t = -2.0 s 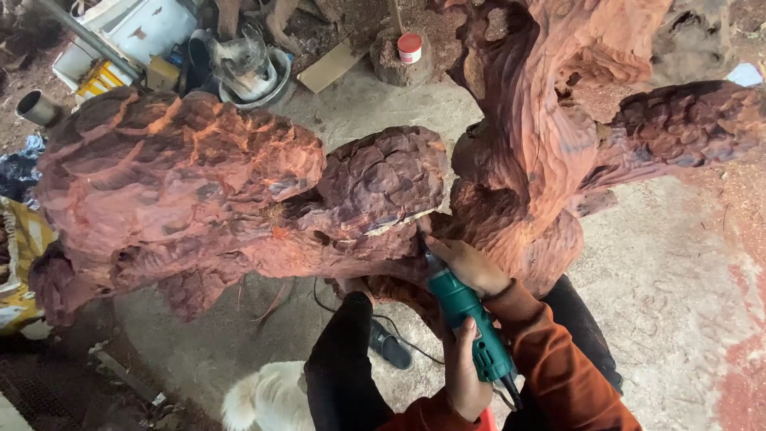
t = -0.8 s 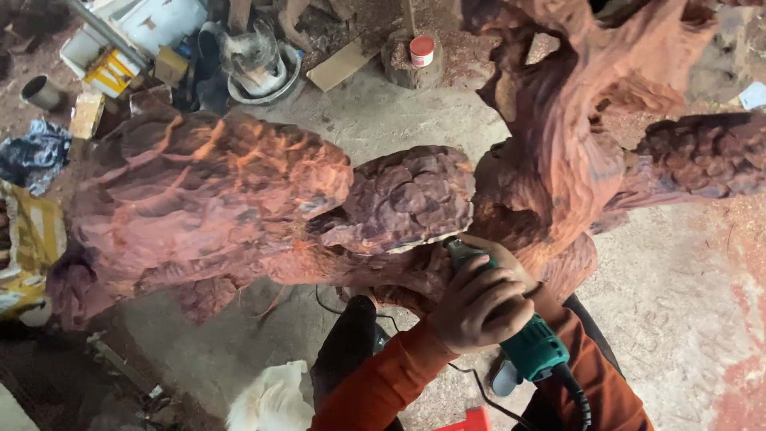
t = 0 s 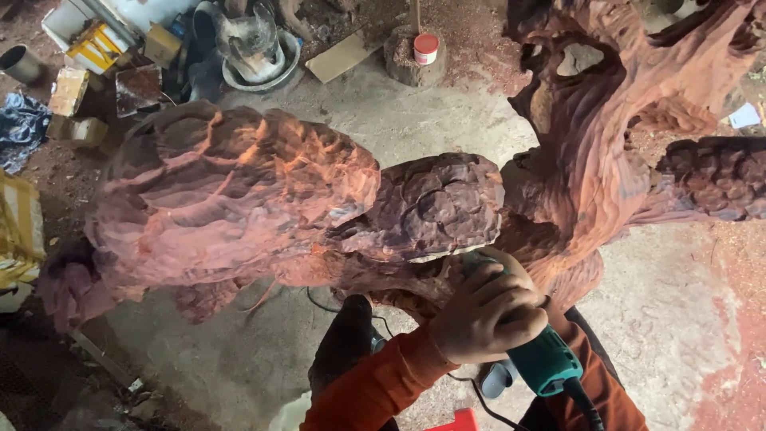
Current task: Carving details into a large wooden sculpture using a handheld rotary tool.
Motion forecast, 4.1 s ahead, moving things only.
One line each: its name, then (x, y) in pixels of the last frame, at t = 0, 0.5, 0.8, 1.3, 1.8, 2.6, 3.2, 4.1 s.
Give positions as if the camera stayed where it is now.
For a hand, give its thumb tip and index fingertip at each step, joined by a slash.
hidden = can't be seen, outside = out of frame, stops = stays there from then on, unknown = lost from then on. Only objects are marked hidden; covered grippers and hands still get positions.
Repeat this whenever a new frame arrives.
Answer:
teal handheld rotary tool: (519, 322) (522, 323) (523, 325) (520, 324) (517, 327) (516, 330) (496, 338) (474, 340)
left hand: (534, 318)/(541, 318) (534, 315)/(540, 317) (533, 320)/(539, 322) (535, 316)/(544, 322) (545, 325)/(554, 337) (536, 327)/(555, 336) (520, 343)/(522, 349) (509, 347)/(510, 352)
right hand: (476, 256)/(473, 272) (522, 296)/(521, 314) (479, 267)/(475, 286) (460, 251)/(454, 272) (470, 247)/(463, 269) (465, 252)/(462, 274) (470, 251)/(453, 276) (449, 254)/(436, 268)

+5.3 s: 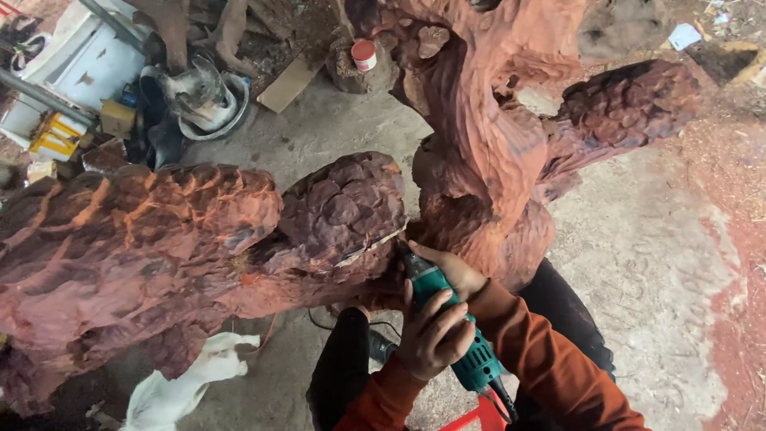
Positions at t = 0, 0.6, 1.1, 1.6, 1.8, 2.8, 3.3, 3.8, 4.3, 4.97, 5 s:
teal handheld rotary tool: (449, 318) (452, 320) (457, 323) (460, 325) (477, 330) (445, 332) (447, 330) (448, 337) (457, 342) (475, 312) (475, 312)
left hand: (470, 318)/(472, 325) (473, 318)/(476, 325) (475, 320)/(479, 329) (478, 321)/(479, 326) (501, 321)/(503, 326) (470, 335)/(470, 346) (474, 331)/(475, 343) (474, 338)/(475, 350) (486, 344)/(487, 350) (493, 294)/(501, 299) (492, 293)/(501, 299)
right hand: (416, 243)/(413, 269) (409, 248)/(398, 271) (411, 252)/(402, 276) (416, 251)/(417, 272) (418, 261)/(429, 282) (413, 255)/(411, 281) (411, 259)/(409, 283) (409, 263)/(405, 288) (409, 270)/(405, 294) (423, 253)/(425, 278) (423, 253)/(425, 277)

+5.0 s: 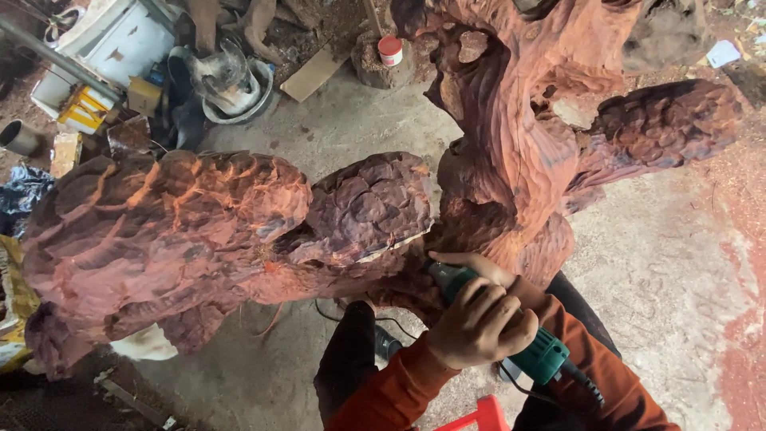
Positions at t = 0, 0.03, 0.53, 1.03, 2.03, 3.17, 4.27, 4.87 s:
teal handheld rotary tool: (498, 321) (498, 321) (497, 322) (498, 323) (492, 322) (513, 282) (493, 286) (490, 294)
left hand: (521, 305)/(531, 311) (520, 304)/(530, 311) (521, 303)/(527, 311) (524, 306)/(527, 314) (515, 310)/(518, 318) (506, 276)/(517, 266) (498, 279)/(510, 271) (494, 293)/(509, 284)
right hand: (445, 256)/(445, 281) (445, 256)/(445, 281) (480, 271)/(481, 293) (450, 256)/(449, 279) (454, 243)/(467, 268) (502, 234)/(512, 239) (442, 242)/(435, 255) (442, 243)/(442, 262)

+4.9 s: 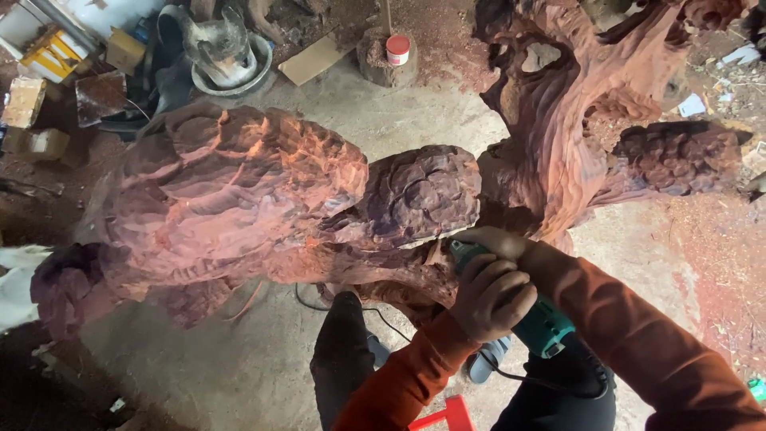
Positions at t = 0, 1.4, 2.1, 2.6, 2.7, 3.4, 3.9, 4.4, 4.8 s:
teal handheld rotary tool: (511, 296) (503, 318) (478, 352) (481, 350) (479, 349) (478, 347) (474, 348) (473, 353) (475, 356)
left hand: (530, 295)/(547, 287) (537, 326)/(549, 327) (500, 361)/(508, 365) (498, 358)/(510, 363) (497, 358)/(508, 362) (499, 355)/(510, 360) (497, 355)/(507, 360) stops
right hand: (457, 242)/(457, 260) (458, 254)/(458, 263) (454, 267)/(452, 294) (451, 267)/(446, 293) (450, 266)/(448, 293) (445, 263)/(441, 286) stops

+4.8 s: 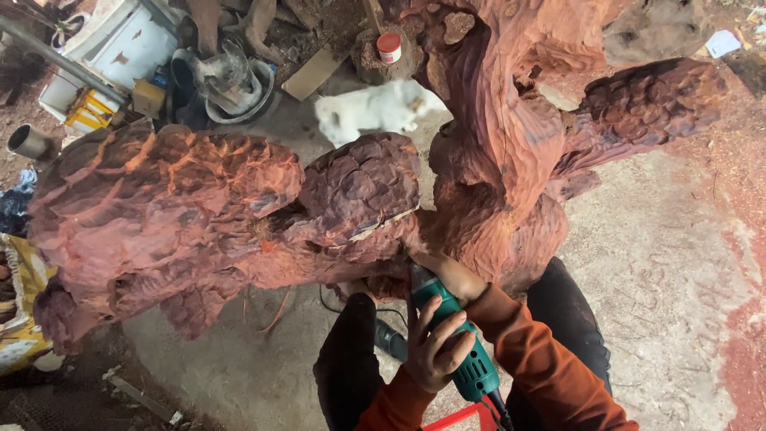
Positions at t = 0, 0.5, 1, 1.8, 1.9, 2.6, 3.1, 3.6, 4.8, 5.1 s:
teal handheld rotary tool: (454, 332) (464, 335) (454, 332) (455, 333) (457, 331) (461, 321) (463, 321) (465, 329) (468, 323) (474, 337)
left hand: (475, 329)/(473, 335) (484, 335)/(486, 341) (476, 329)/(477, 337) (478, 334)/(480, 339) (479, 332)/(481, 337) (482, 327)/(484, 329) (486, 331)/(485, 329) (488, 330)/(489, 333) (487, 321)/(489, 322) (495, 331)/(497, 332)
right hand: (417, 252)/(417, 275) (420, 260)/(411, 271) (412, 258)/(397, 254) (414, 259)/(407, 279) (417, 259)/(408, 272) (425, 247)/(422, 271) (426, 245)/(426, 273) (422, 257)/(418, 273) (419, 249)/(425, 273) (419, 264)/(424, 285)

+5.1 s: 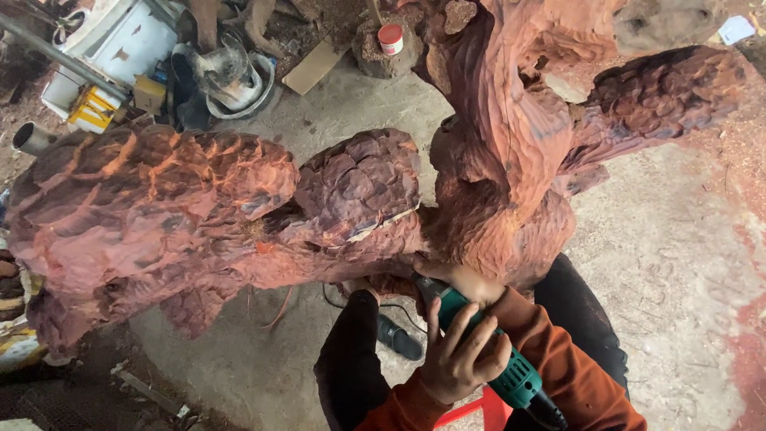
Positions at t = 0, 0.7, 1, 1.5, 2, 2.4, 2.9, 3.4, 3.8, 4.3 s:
teal handheld rotary tool: (479, 340) (486, 326) (488, 324) (491, 322) (492, 326) (491, 304) (490, 301) (490, 304) (487, 307) (475, 317)
left hand: (500, 335)/(502, 336) (505, 325)/(508, 320) (504, 322)/(509, 319) (510, 317)/(511, 316) (512, 319)/(509, 321) (506, 303)/(510, 300) (504, 299)/(505, 297) (499, 300)/(501, 299) (498, 304)/(500, 304) (486, 314)/(487, 319)
right hand: (422, 264)/(428, 286) (429, 257)/(435, 277) (432, 259)/(434, 276) (433, 253)/(447, 274) (440, 250)/(450, 275) (439, 232)/(449, 254) (438, 231)/(449, 252) (443, 234)/(454, 255) (443, 235)/(456, 258) (438, 241)/(445, 262)

